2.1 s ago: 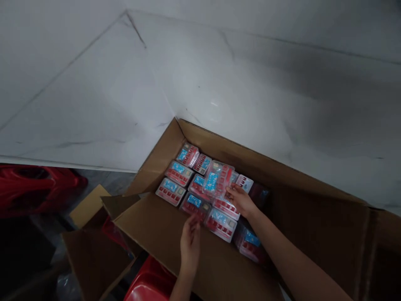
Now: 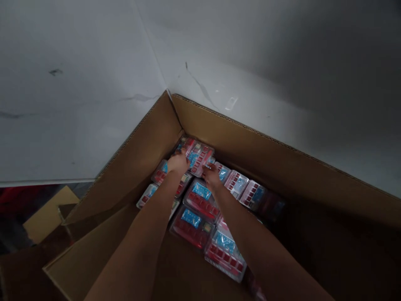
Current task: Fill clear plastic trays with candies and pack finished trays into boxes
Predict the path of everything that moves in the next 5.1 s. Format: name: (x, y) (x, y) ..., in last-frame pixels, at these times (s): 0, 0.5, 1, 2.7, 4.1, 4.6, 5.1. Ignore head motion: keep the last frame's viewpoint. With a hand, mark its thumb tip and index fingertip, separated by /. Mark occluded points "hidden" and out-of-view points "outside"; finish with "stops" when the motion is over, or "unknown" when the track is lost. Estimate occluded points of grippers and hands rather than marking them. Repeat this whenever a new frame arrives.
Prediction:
packed red and blue candy tray: (198, 156) (193, 152) (188, 151) (217, 170) hidden (185, 153) (185, 153)
packed red and blue candy tray: (184, 145) (184, 145) hidden (184, 156) (171, 176) stops
left hand: (187, 160)/(183, 152) (188, 163)/(189, 150) (189, 164)/(190, 157) (180, 153)/(176, 148) (157, 214)/(177, 196) unknown
right hand: (201, 165)/(206, 164) (193, 159)/(196, 159) (189, 152)/(192, 154) (223, 170)/(227, 171) unknown

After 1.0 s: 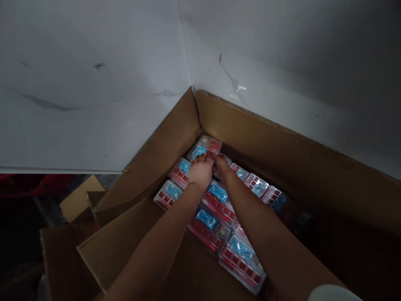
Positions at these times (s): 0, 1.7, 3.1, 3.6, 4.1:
packed red and blue candy tray: (206, 150) (236, 172) hidden (202, 151) (202, 151)
packed red and blue candy tray: hidden (201, 154) (188, 175) stops
left hand: (207, 164)/(208, 156) (199, 152)/(194, 146) (178, 212)/(198, 196) unknown
right hand: (207, 151)/(209, 154) (243, 173)/(247, 174) unknown

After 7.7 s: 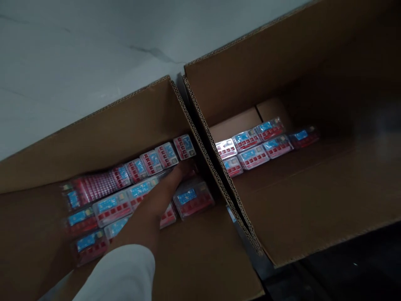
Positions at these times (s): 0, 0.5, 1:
left hand: (197, 171)/(197, 165) (179, 167)/(187, 164) (189, 209)/(196, 194)

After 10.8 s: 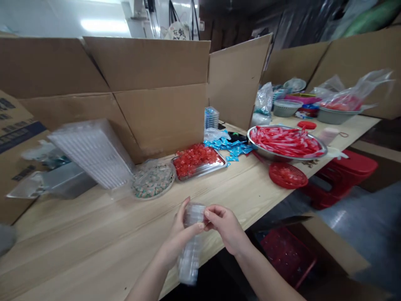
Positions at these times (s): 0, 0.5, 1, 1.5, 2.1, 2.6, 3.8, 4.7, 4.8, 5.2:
small stack of clear plastic trays: (191, 242) (173, 231) (210, 245) (180, 235) (189, 247) (140, 233) (201, 242) (203, 256) (208, 279) (171, 268)
clear plastic tray: hidden hidden hidden (247, 217) (254, 193) stops
clear plastic tray: hidden hidden hidden hidden hidden (182, 222) (194, 194) stops
left hand: (201, 222)/(189, 199) (181, 215)/(166, 193) (221, 225)/(204, 199) (192, 220)/(178, 195) (201, 233)/(184, 205) (150, 220)/(134, 199) (201, 239)/(192, 204) (193, 212)/(189, 197) (186, 202)/(184, 197) (192, 267)/(184, 217)
right hand: (204, 212)/(203, 216) (241, 188)/(244, 190) (228, 219)/(223, 222) (273, 209)/(271, 210) (206, 220)/(203, 221) (199, 207)/(200, 209) (224, 226)/(219, 230) (232, 240)/(226, 239) (236, 241)/(228, 241) (195, 240)/(193, 233)

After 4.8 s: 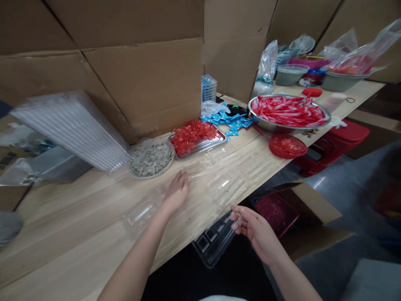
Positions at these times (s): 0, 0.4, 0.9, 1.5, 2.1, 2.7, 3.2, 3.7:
small stack of clear plastic trays: (215, 239) (180, 235) (135, 217) (140, 240) (169, 239) (152, 222) (160, 202) (139, 211)
clear plastic tray: (143, 213) (143, 213) (158, 205) (168, 185) stops
clear plastic tray: hidden hidden hidden hidden hidden (186, 234) (196, 208) (190, 203)
left hand: (188, 177)/(186, 172) (200, 232)/(189, 190) (136, 235)/(132, 213) (145, 237)/(135, 210) (179, 232)/(174, 208) (159, 214)/(158, 197) (165, 214)/(169, 188) (148, 220)/(144, 196)
right hand: (240, 207)/(231, 207) (202, 209)/(198, 204) (190, 195)/(189, 195) (160, 215)/(157, 210) (185, 219)/(183, 223) (207, 221)/(206, 222) (207, 236)/(205, 217) (181, 189)/(178, 179)

